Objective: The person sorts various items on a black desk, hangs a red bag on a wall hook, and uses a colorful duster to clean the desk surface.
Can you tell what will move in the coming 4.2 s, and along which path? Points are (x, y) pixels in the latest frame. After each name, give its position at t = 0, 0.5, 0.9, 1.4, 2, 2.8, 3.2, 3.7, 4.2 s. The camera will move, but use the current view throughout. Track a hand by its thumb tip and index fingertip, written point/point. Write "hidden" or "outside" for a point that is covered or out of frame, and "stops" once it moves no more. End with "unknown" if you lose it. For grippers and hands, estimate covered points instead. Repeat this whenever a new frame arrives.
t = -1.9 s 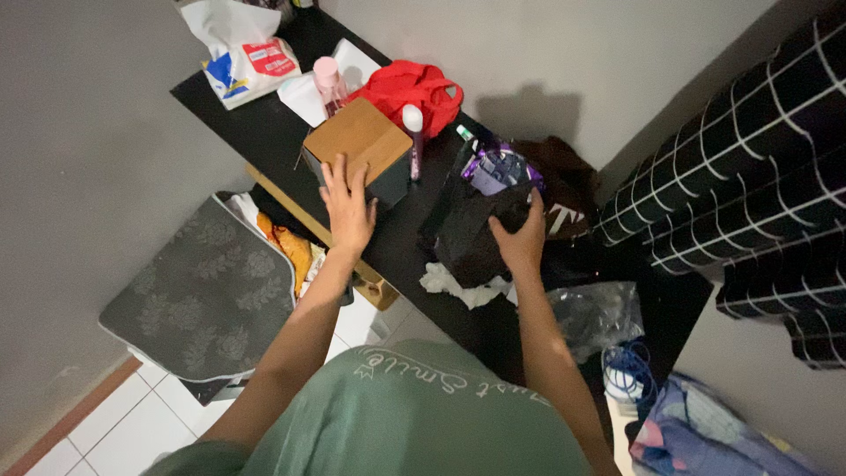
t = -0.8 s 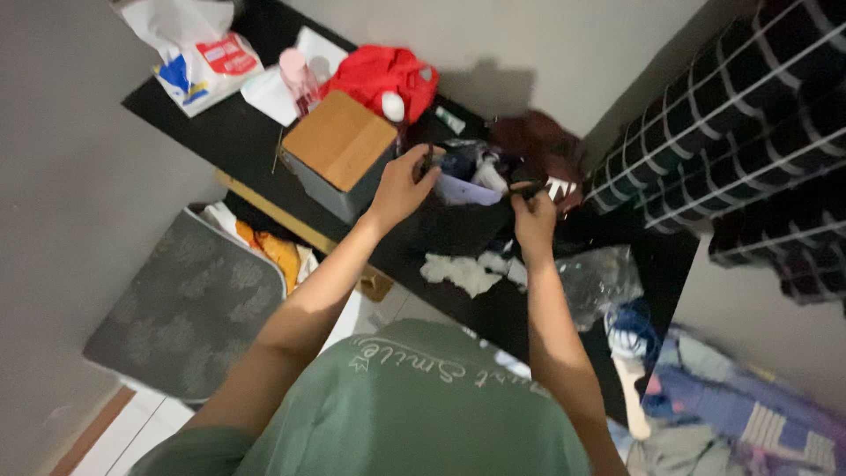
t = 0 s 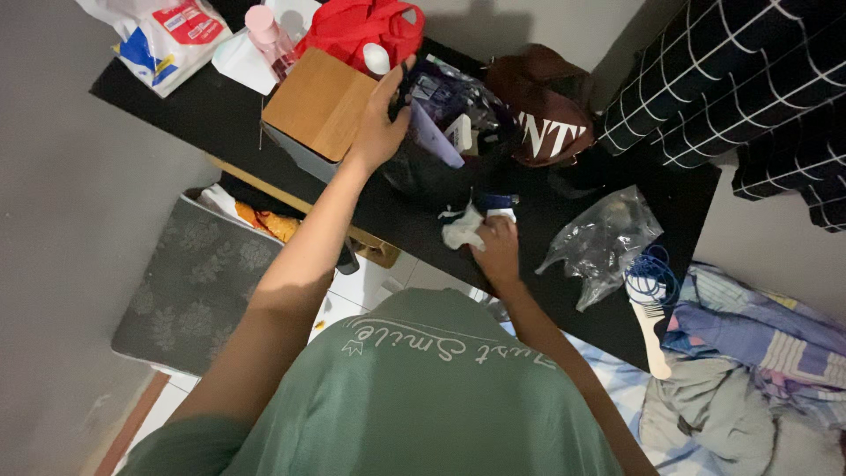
black plastic trash bag with purple wrappers: (449, 132) (447, 136) (448, 134) (445, 136) (445, 144) (450, 147) (443, 153) (431, 149) (451, 144)
crumpled white tissue: (465, 230) (524, 189) (497, 219) (492, 225) (492, 224) (500, 219) (566, 135) (488, 118) hidden
left hand: (407, 107)/(410, 61) (403, 114)/(400, 63) (403, 119)/(397, 68) (403, 122)/(396, 65) (410, 127)/(398, 67) (420, 131)/(400, 75) (413, 136)/(396, 79) (404, 135)/(394, 87) (411, 130)/(406, 104)
right hand: (472, 239)/(478, 227) (515, 194)/(517, 196) (509, 218)/(502, 195) (495, 238)/(499, 221) (494, 231)/(500, 219) (502, 222)/(501, 214) (540, 130)/(541, 150) (507, 110)/(479, 108) (412, 128)/(423, 124)

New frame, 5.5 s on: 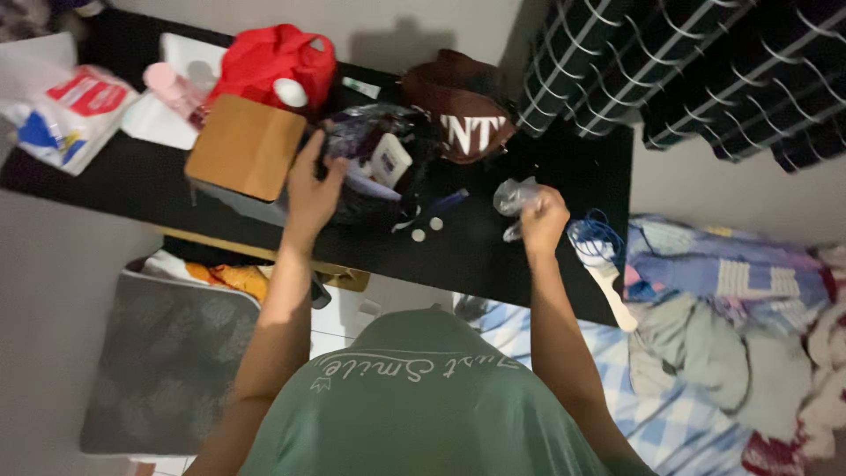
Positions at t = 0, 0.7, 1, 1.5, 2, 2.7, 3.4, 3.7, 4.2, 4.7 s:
black plastic trash bag with purple wrappers: (373, 164) (368, 160) (349, 154) (325, 173) (316, 203) (319, 229) (337, 227) (344, 217) (367, 167) (356, 159)
clear plastic wrapper: (518, 202) hidden hidden hidden hidden (351, 171) (348, 174) (373, 132) (365, 145) (346, 155)
small white paper scrap: (402, 226) (402, 226) (402, 226) (402, 226) (400, 194) hidden hidden hidden hidden hidden
left hand: (341, 162)/(326, 129) (329, 162)/(319, 131) (321, 163)/(300, 130) (302, 188)/(280, 159) (290, 224)/(253, 194) (269, 220)/(263, 217) (277, 235)/(270, 235) (290, 214)/(284, 218) (334, 162)/(327, 162) (339, 170)/(312, 147)
right hand: (527, 200)/(533, 204) (339, 187)/(340, 178) (333, 163)/(338, 156) (424, 228)/(414, 216) (407, 203)/(410, 194) (400, 204)/(400, 199) (369, 177)/(362, 170) (379, 138)/(387, 146) (384, 165)/(387, 158) (372, 164)/(360, 140)

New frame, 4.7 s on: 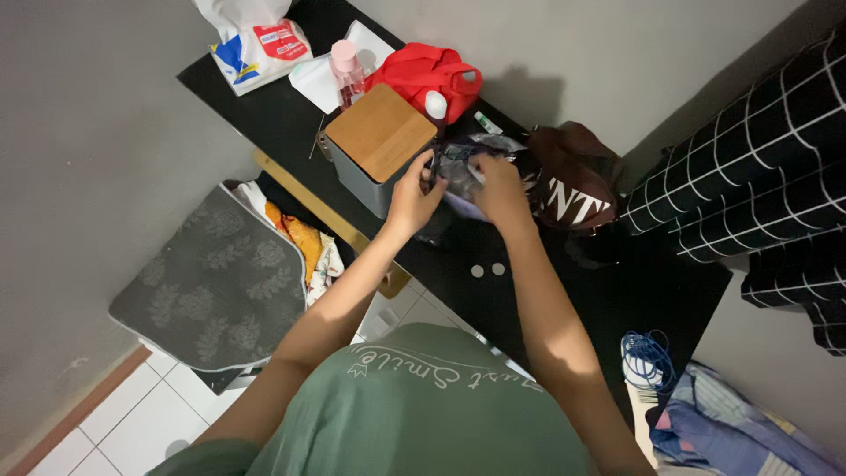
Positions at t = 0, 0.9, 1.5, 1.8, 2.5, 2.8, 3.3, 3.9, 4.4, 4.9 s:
black plastic trash bag with purple wrappers: (463, 182) (483, 191) stops
cream comb with tangled blue earphones: (644, 381) (644, 381) (643, 362) (664, 361) (696, 120) (701, 125) (675, 112) (727, 162) (627, 151) (606, 155)
brown bag with white lettering and black strap: (574, 178) (574, 178) (574, 178) (574, 178) (559, 191) (550, 198) (558, 183) (605, 211) (584, 215) (576, 203)
left hand: (445, 184)/(432, 156) (461, 192)/(436, 162) (558, 291)/(572, 272) (575, 272)/(595, 253) (546, 139)/(547, 133) (534, 147)/(539, 139) (583, 109)/(576, 105) (674, 150)/(667, 151) (605, 144)/(600, 136) (583, 132)/(581, 125)
right hand: (475, 192)/(475, 168) (588, 253)/(593, 244) (614, 365)/(645, 354) (654, 360)/(667, 346) (643, 142)/(666, 127) (653, 151)/(680, 135) (625, 141)/(653, 126) (695, 191)/(714, 182) (620, 194)/(615, 176) (585, 185)/(610, 172)

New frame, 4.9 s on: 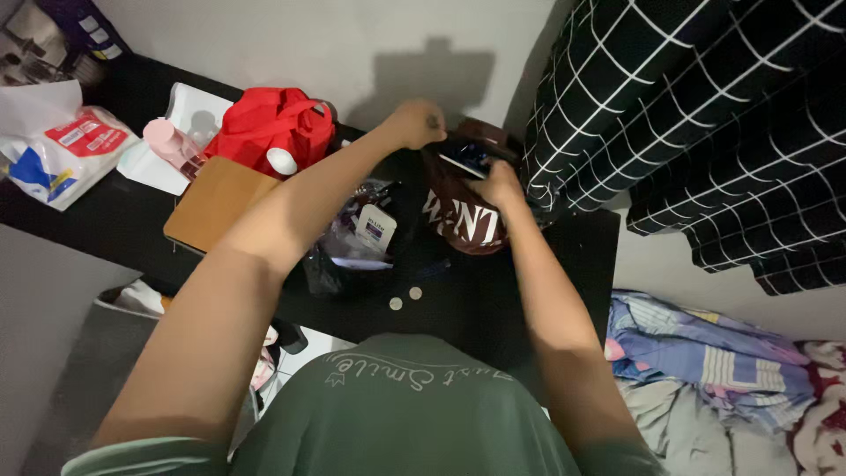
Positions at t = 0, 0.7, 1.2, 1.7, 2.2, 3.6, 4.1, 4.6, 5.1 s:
brown bag with white lettering and black strap: (467, 201) (493, 192) (499, 215) (578, 254) (526, 356) outside outside outside hidden
left hand: (443, 136)/(440, 130) (443, 123)/(429, 114) (467, 188)/(453, 160) (520, 244)/(521, 214) (417, 278)/(448, 285) unknown
right hand: (465, 185)/(486, 163) (538, 187)/(563, 163) (537, 202)/(556, 195) (644, 236)/(656, 242) (585, 336)/(593, 331) outside outside unknown

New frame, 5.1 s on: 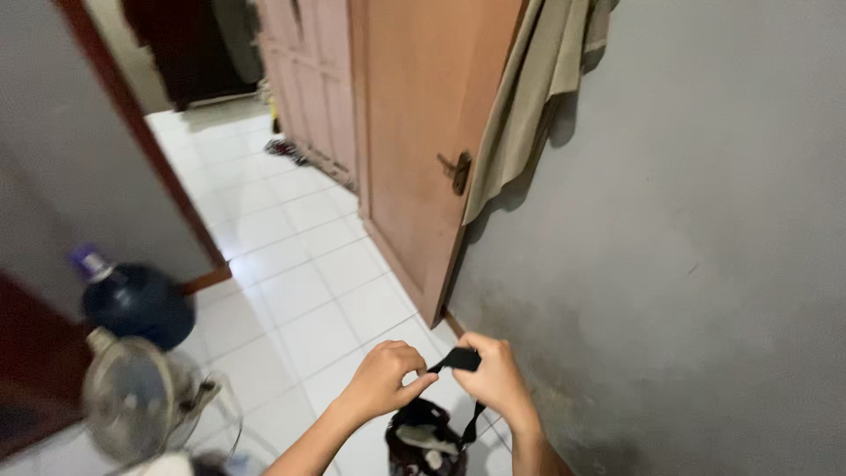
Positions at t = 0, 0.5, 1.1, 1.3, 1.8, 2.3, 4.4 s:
brown bag with white lettering and black strap: (427, 439) (402, 292) (447, 200) (443, 189) (417, 199) (363, 179) (428, 62)
brown wooden door: (423, 132) (423, 132) (432, 100) (427, 81) (350, 56) (265, 59) outside
left hand: (433, 379)/(421, 380) (442, 242)/(438, 234) (455, 177)/(456, 160) (445, 172)/(442, 160) (359, 171)/(354, 150) (275, 155)/(245, 136) outside
right hand: (457, 366)/(459, 359) (447, 240)/(455, 238) (457, 170)/(464, 166) (458, 159)/(463, 156) (431, 150)/(433, 151) (386, 129)/(388, 128) outside

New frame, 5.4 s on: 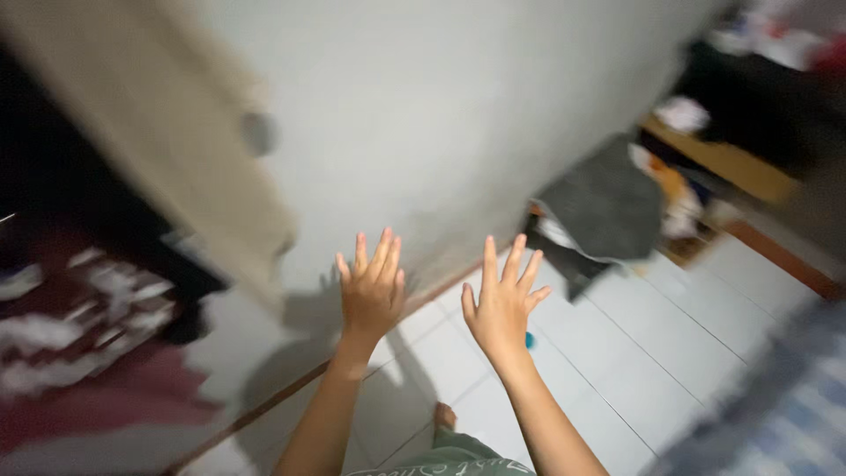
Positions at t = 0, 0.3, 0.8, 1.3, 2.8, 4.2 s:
left hand: (400, 272)/(397, 241) (578, 289)/(590, 251) (789, 284)/(820, 239) outside outside outside
right hand: (465, 288)/(490, 241) (609, 316)/(647, 277) (790, 315)/outside outside outside outside

